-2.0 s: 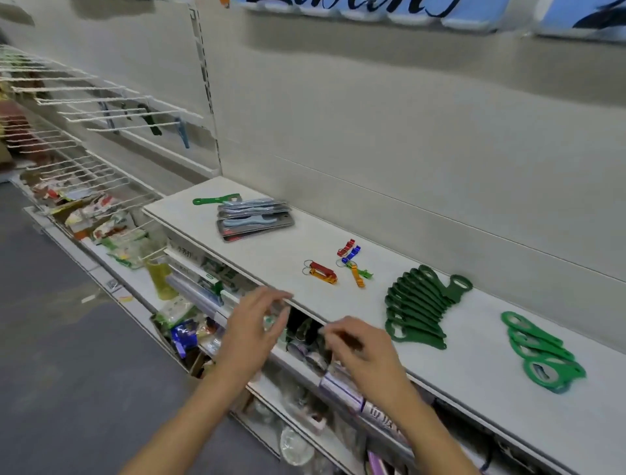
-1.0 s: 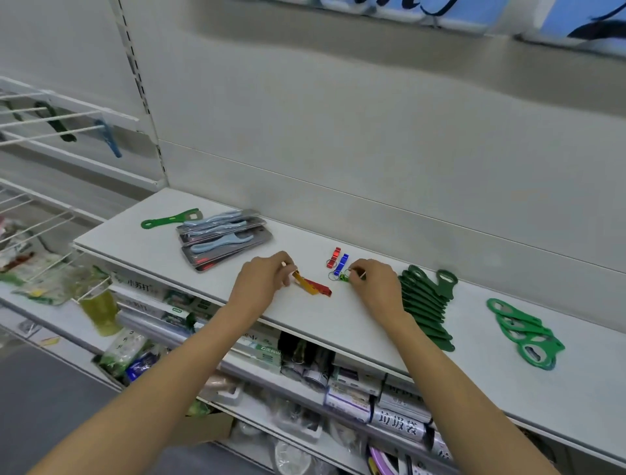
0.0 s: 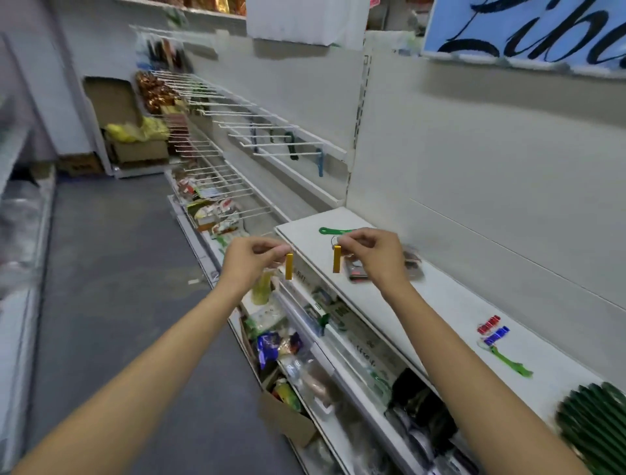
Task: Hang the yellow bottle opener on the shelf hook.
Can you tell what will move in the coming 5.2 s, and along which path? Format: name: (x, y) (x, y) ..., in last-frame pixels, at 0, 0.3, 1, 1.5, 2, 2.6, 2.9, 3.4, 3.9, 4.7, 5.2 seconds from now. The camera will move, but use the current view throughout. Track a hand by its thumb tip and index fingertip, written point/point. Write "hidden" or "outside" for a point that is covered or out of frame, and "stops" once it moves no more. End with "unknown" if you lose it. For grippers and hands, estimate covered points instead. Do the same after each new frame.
yellow keychain bottle opener: (289, 265) (211, 240) (168, 186) (166, 167) (164, 146) (190, 137) (197, 132) (203, 134) (208, 126) (202, 128) (195, 124)
yellow keychain bottle opener: (336, 259) (255, 234) (194, 180) (187, 161) (182, 142) (199, 128) (205, 126) (223, 129) (253, 128) (236, 116) (236, 116)
left hand: (288, 249)/(288, 248) (207, 225)/(209, 225) (163, 169)/(167, 171) (164, 155)/(168, 156) (164, 135)/(165, 135) (193, 130)/(193, 128) (201, 126)/(201, 125) (210, 129)/(211, 130) (215, 124)/(216, 122) (213, 128)/(214, 128) (206, 126)/(206, 121)
right hand: (341, 240)/(339, 242) (259, 218)/(256, 219) (198, 167)/(196, 167) (189, 149)/(189, 150) (187, 134)/(188, 136) (208, 121)/(207, 122) (214, 119)/(214, 120) (233, 124)/(233, 126) (263, 125)/(261, 125) (228, 133)/(230, 131) (213, 132)/(213, 132)

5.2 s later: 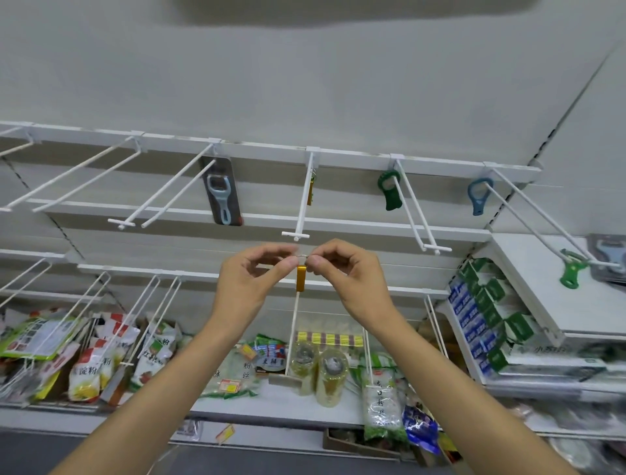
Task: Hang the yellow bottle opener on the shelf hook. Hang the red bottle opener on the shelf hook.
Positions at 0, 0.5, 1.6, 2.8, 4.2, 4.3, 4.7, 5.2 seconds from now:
yellow keychain bottle opener: (301, 278) (299, 256) (311, 193) stops
left hand: (297, 258)/(298, 247) (293, 235)/(294, 229) (288, 237)/(289, 232) (392, 303)/(401, 281) outside outside outside outside
right hand: (312, 259)/(308, 258) (312, 235)/(308, 234) (316, 179)/(312, 185) (433, 314)/(436, 290) outside outside outside outside

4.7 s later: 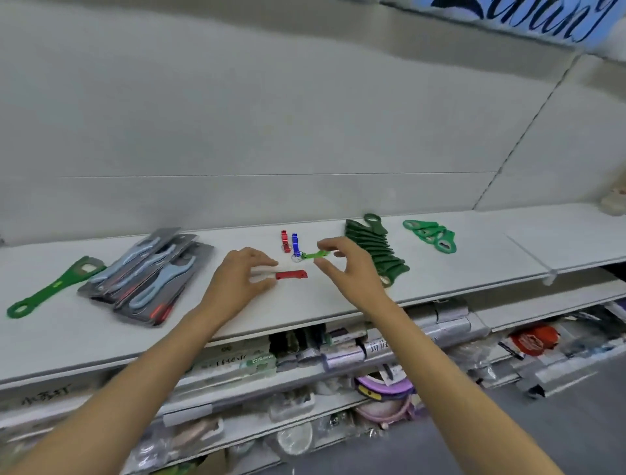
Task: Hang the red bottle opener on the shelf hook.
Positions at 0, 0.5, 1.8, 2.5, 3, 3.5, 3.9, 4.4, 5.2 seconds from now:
red keychain bottle opener: (291, 274) (290, 268) (265, 258) (98, 300) outside hidden hidden hidden hidden
red keychain bottle opener: (286, 241) (286, 240) (281, 238) (136, 275) outside hidden hidden hidden outside
left hand: (278, 280)/(278, 265) (273, 264)/(271, 268) (253, 244)/(263, 237) (73, 284)/(76, 283) unknown
right hand: (316, 258)/(318, 246) (291, 240)/(290, 244) (284, 222)/(280, 223) (131, 246)/(126, 253) outside unknown

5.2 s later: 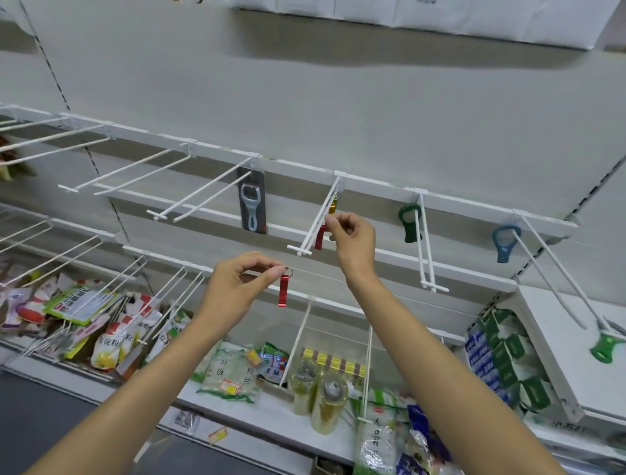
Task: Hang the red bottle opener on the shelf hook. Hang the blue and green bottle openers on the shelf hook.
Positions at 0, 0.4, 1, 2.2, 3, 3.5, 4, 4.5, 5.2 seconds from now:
red keychain bottle opener: (283, 290) (291, 279) (301, 287) (312, 256) (324, 228) stops
red keychain bottle opener: (320, 236) (327, 221) stops
left hand: (281, 271)/(284, 269) (290, 260)/(294, 259) (299, 268)/(304, 264) (287, 248)/(293, 247) (287, 250)/(293, 247) (295, 280)/(301, 267) (430, 377)/(439, 353) outside outside
right hand: (331, 218)/(325, 222) (337, 205)/(333, 208) (326, 248)/(322, 247) (322, 239)/(317, 241) (336, 214)/(330, 217) (352, 256)/(352, 246) (467, 402)/(471, 368) outside outside

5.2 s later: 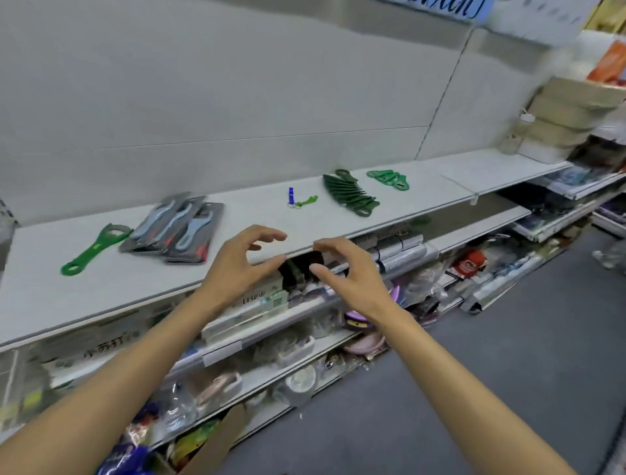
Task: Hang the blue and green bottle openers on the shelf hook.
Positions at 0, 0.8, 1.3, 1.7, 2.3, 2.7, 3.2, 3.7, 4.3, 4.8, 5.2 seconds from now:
blue keychain bottle opener: (291, 196) (294, 190) (282, 187) (281, 188) (229, 206) (67, 325) outside hidden hidden hidden hidden
green keychain bottle opener: (307, 201) (309, 199) (308, 188) (307, 179) (246, 183) (96, 280) outside hidden hidden hidden hidden
left hand: (285, 256)/(287, 239) (298, 204)/(301, 195) (286, 196)/(286, 195) (279, 179)/(284, 182) (221, 187)/(223, 187) (37, 304)/(36, 299) outside unknown
right hand: (312, 264)/(315, 246) (307, 206)/(301, 198) (304, 194)/(302, 199) (304, 172)/(306, 176) (238, 167)/(237, 175) (80, 253)/(79, 264) outside outside unknown

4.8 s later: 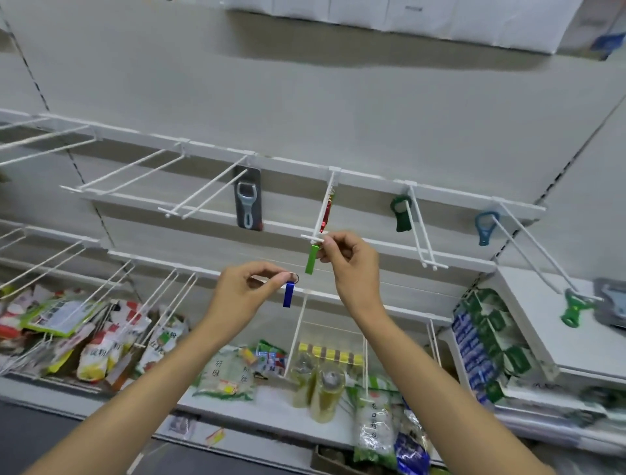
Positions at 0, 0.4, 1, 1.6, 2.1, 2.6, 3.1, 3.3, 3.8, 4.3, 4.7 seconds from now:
blue keychain bottle opener: (288, 294) (290, 281) (298, 272) (315, 274) (316, 269) (312, 257) (322, 229) stops
green keychain bottle opener: (311, 259) (320, 235) (322, 223) (326, 218) stops
left hand: (287, 276)/(293, 275) (287, 265)/(293, 263) (293, 257)/(299, 255) (309, 259)/(315, 257) (304, 249)/(300, 228) (302, 236)/(306, 230) (304, 239)/(309, 235) (303, 239)/(308, 235) (295, 246)/(300, 236) (368, 306)/(376, 290) (527, 384)/(538, 363)
right hand: (326, 239)/(320, 239) (331, 217)/(324, 220) (333, 207)/(326, 207) (321, 267)/(317, 264) (325, 255)/(322, 254) (322, 243)/(316, 244) (330, 217)/(325, 218) (331, 214)/(327, 217) (337, 222)/(335, 216) (410, 316)/(412, 295) (574, 413)/(579, 380)

